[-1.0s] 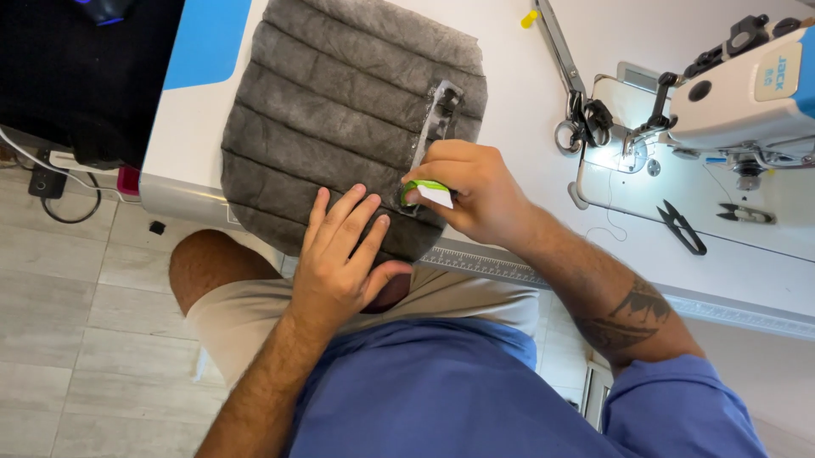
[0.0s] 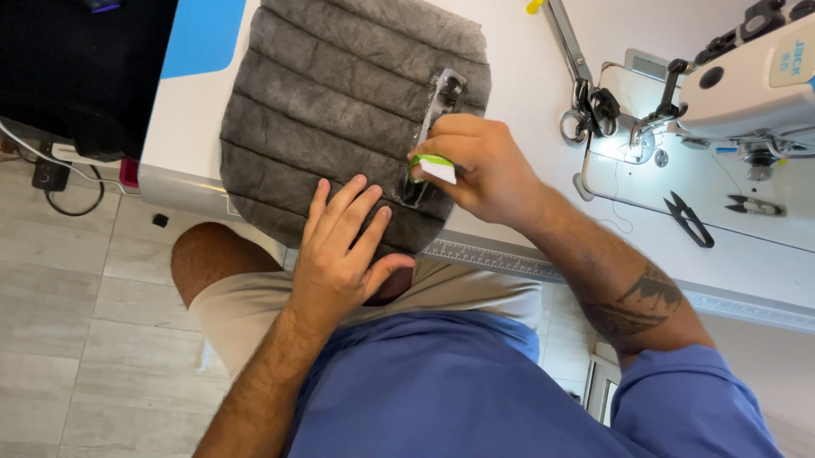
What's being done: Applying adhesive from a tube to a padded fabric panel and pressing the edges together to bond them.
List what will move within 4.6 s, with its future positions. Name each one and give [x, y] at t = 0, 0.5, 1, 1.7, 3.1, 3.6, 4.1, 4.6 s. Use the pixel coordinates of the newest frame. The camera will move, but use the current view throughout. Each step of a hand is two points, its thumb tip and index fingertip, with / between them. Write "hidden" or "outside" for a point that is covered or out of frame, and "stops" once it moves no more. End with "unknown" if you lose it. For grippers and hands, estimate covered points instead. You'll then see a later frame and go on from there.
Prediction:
green and white adhesive tube: [430, 169] [435, 157] [473, 111] [486, 138] [433, 127] [433, 99] [443, 73] [440, 72]
left hand: [420, 259]/[389, 209] [417, 261]/[390, 211] [421, 269]/[389, 222] [389, 153]/[389, 158] [399, 158]/[396, 141] stops
right hand: [407, 168]/[415, 162] [412, 158]/[424, 149] [448, 114]/[452, 113] [486, 149]/[462, 141] [414, 129]/[423, 128] [419, 107]/[434, 104] [426, 81]/[444, 85] [427, 78]/[436, 77]

